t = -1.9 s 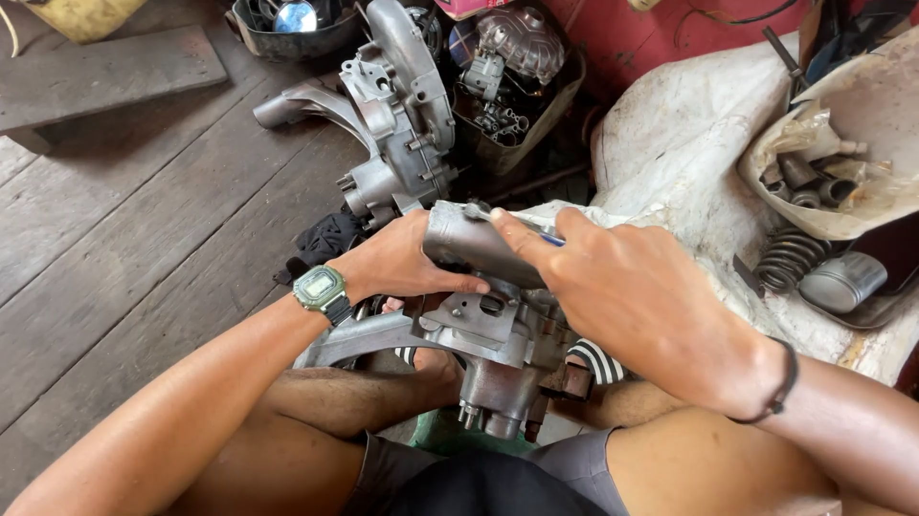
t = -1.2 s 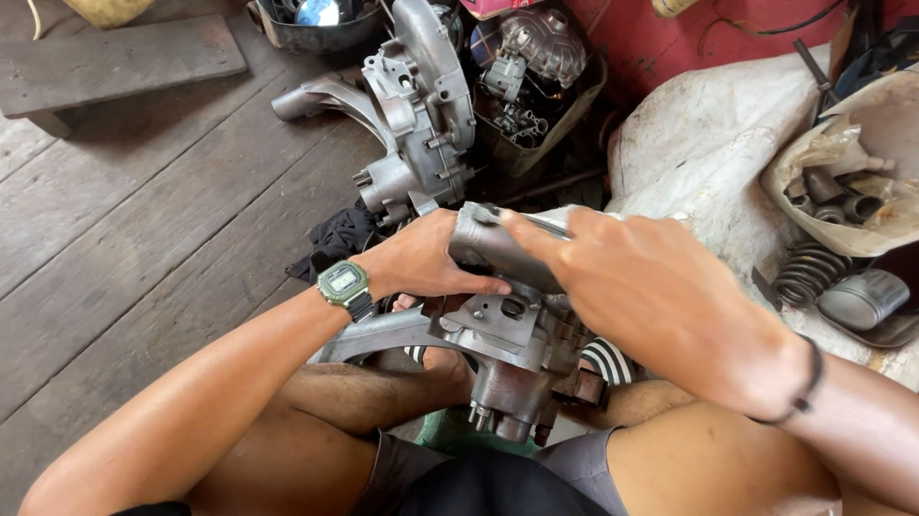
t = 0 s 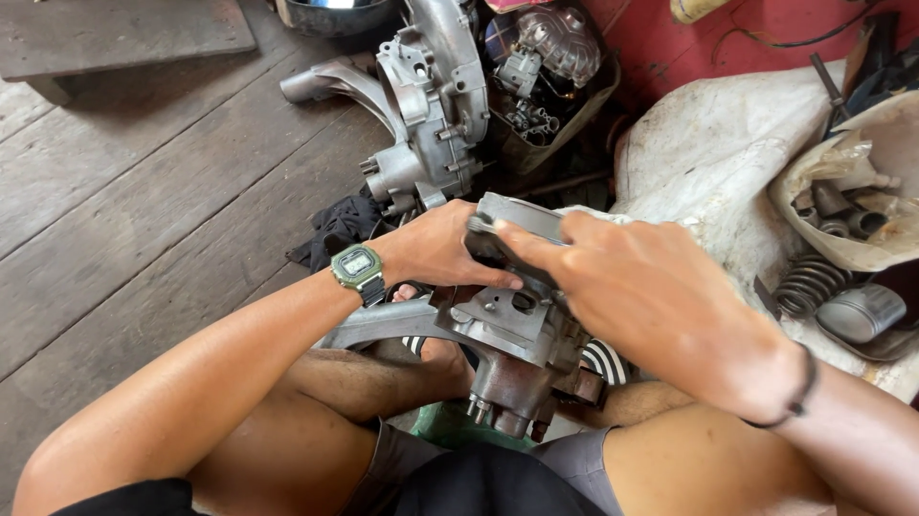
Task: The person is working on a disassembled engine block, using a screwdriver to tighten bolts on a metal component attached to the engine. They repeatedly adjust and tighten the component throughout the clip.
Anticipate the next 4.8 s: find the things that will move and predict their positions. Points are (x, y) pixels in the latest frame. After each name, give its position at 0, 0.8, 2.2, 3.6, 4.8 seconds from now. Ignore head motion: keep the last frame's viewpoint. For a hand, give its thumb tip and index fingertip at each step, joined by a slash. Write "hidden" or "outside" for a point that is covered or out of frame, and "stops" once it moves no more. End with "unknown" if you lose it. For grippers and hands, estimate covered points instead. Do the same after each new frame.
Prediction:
silver engine crankcase: (511, 311) (511, 312) (511, 311) (539, 312) (533, 308)
small blue-handled brush tool: (549, 247) (560, 230) (571, 223) (662, 210) (652, 219)
left hand: (519, 284)/(490, 258) (519, 285)/(519, 249) (518, 290)/(524, 239) (582, 298)/(592, 211) (572, 295)/(575, 224)
right hand: (587, 267)/(509, 225) (536, 260)/(512, 223) (594, 262)/(534, 206) (646, 188)/(675, 218) (624, 200)/(666, 226)

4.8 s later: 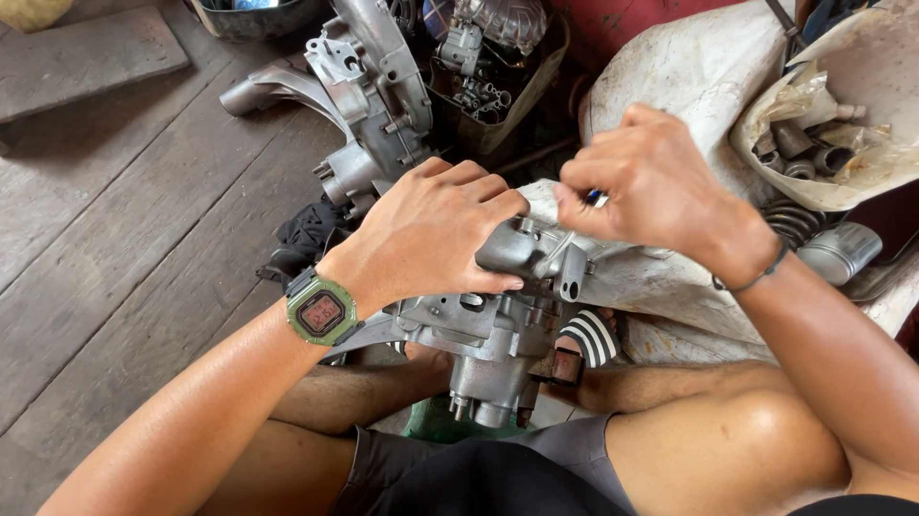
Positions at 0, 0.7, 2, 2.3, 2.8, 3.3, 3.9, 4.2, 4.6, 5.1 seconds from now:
small blue-handled brush tool: (592, 196) (618, 178) (631, 194) (629, 206) (631, 216) (609, 244) (587, 266) (588, 259) (648, 188) (624, 199)
right hand: (560, 179)/(606, 202) (589, 159)/(617, 181) (604, 165)/(643, 199) (601, 170)/(646, 220) (578, 200)/(644, 218) (567, 212)/(652, 231) (555, 212)/(627, 245) (551, 218)/(628, 233) (615, 157)/(660, 186) (592, 186)/(626, 211)

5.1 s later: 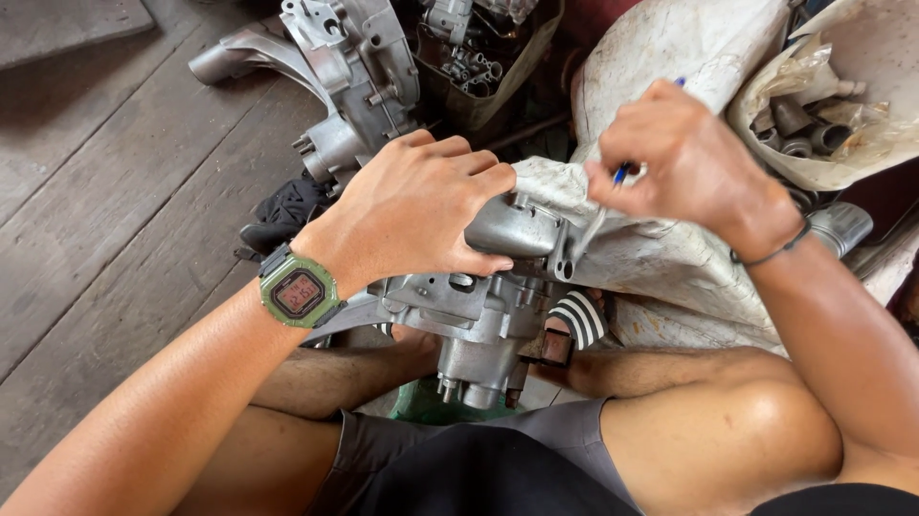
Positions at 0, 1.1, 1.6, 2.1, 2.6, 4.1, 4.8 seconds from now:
small blue-handled brush tool: (622, 173) (602, 150) (606, 147) (606, 153) (593, 165) (606, 186) (619, 207)
left hand: (508, 269)/(499, 189) (505, 267)/(498, 191) (511, 262)/(500, 186) (512, 261)/(504, 188) (508, 265)/(497, 193) (482, 255)/(479, 180) (482, 255)/(479, 181)
right hand: (588, 160)/(624, 187) (569, 124)/(610, 155) (576, 120)/(617, 148) (574, 128)/(620, 160) (557, 136)/(604, 167) (566, 159)/(613, 183) (589, 229)/(590, 203)

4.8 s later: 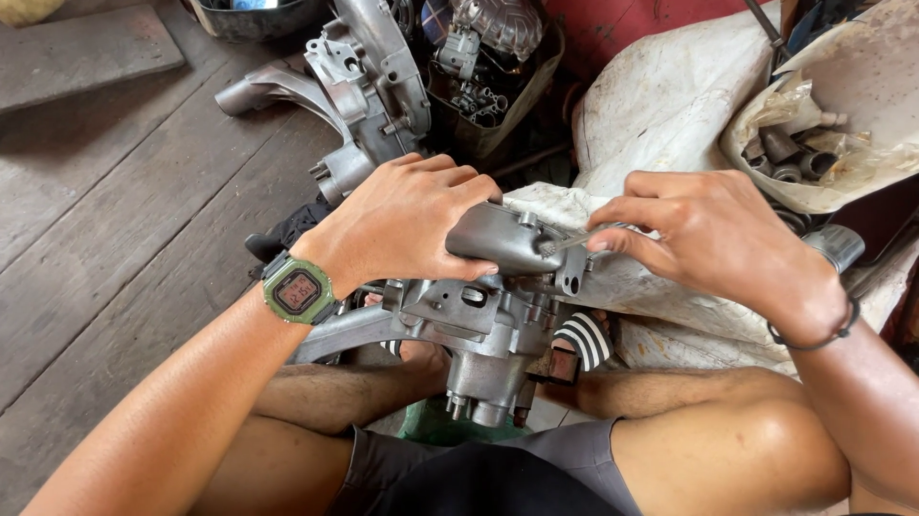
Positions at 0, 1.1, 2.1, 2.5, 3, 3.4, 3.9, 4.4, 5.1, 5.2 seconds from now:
small blue-handled brush tool: (620, 226) (611, 194) (616, 198) (602, 215) (609, 212) (617, 190) (611, 195) (603, 198) (603, 191) (616, 194)
left hand: (492, 271)/(490, 203) (502, 269)/(492, 202) (470, 166)/(468, 167) (473, 155)/(463, 172) (508, 217)/(495, 205) stops
right hand: (593, 247)/(593, 224) (583, 240)/(601, 210) (584, 247)/(604, 215) (571, 268)/(589, 232) (581, 272)/(600, 233) (591, 246)/(598, 212) (585, 253)/(593, 222) (576, 255)/(587, 223) (563, 246)/(575, 226) (581, 243)/(588, 228)

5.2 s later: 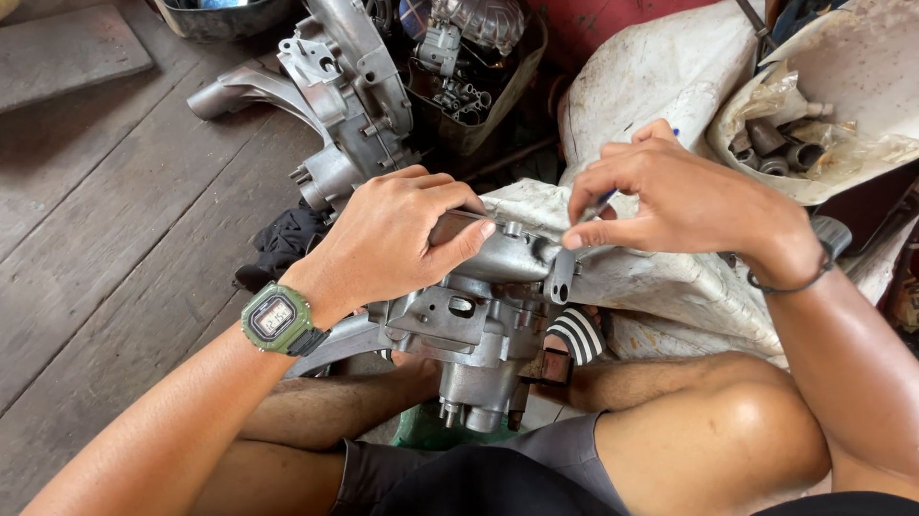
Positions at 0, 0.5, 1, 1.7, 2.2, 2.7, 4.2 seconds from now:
silver engine crankcase: (468, 308) (468, 310) (466, 311) (463, 310) (462, 310) (465, 311) (441, 318)
small blue-handled brush tool: (603, 198) (591, 195) (598, 193) (597, 198) (588, 195) (606, 199) (610, 222)
left hand: (490, 227)/(476, 215) (490, 226)/(473, 217) (489, 227)/(473, 217) (490, 227)/(472, 217) (490, 226)/(475, 213) (489, 226)/(476, 215) (455, 236)/(450, 190)
right hand: (569, 249)/(575, 233) (554, 243)/(560, 229) (558, 242)/(563, 231) (560, 248)/(560, 237) (554, 245)/(555, 231) (563, 255)/(579, 243) (559, 276)/(590, 242)

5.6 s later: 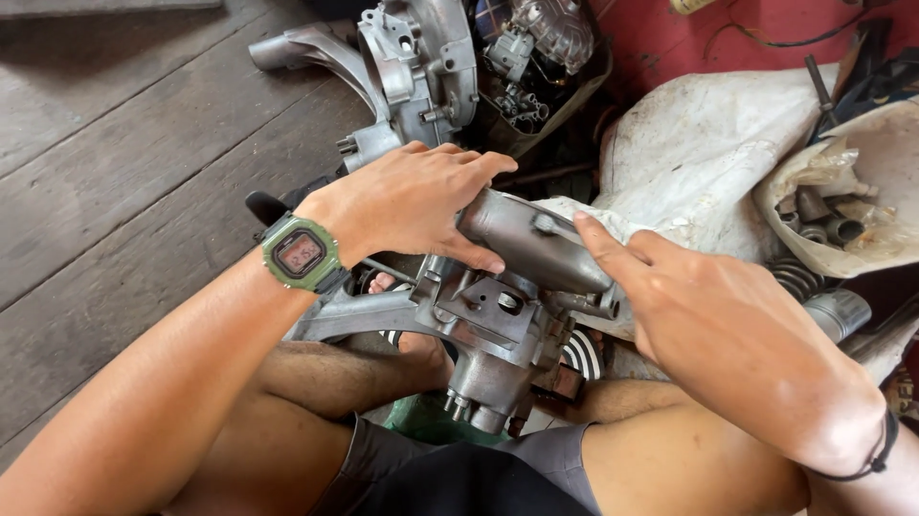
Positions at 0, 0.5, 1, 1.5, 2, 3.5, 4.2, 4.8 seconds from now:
small blue-handled brush tool: (603, 249) (580, 245) (551, 373) (541, 362) (543, 364) (560, 359) (538, 361) (565, 366)
left hand: (501, 275)/(510, 161) (501, 272)/(507, 166) (535, 232)/(533, 158) (560, 195)/(492, 212) (560, 203)/(475, 216) (560, 199)/(475, 218) (561, 200)/(476, 221) (554, 200)/(498, 242)
right hand: (655, 308)/(585, 216) (625, 301)/(561, 210) (554, 395)/(543, 371) (539, 373)/(529, 350) (528, 366)/(522, 341) (555, 363)/(535, 337) (536, 364)/(509, 332) (560, 378)/(539, 339)

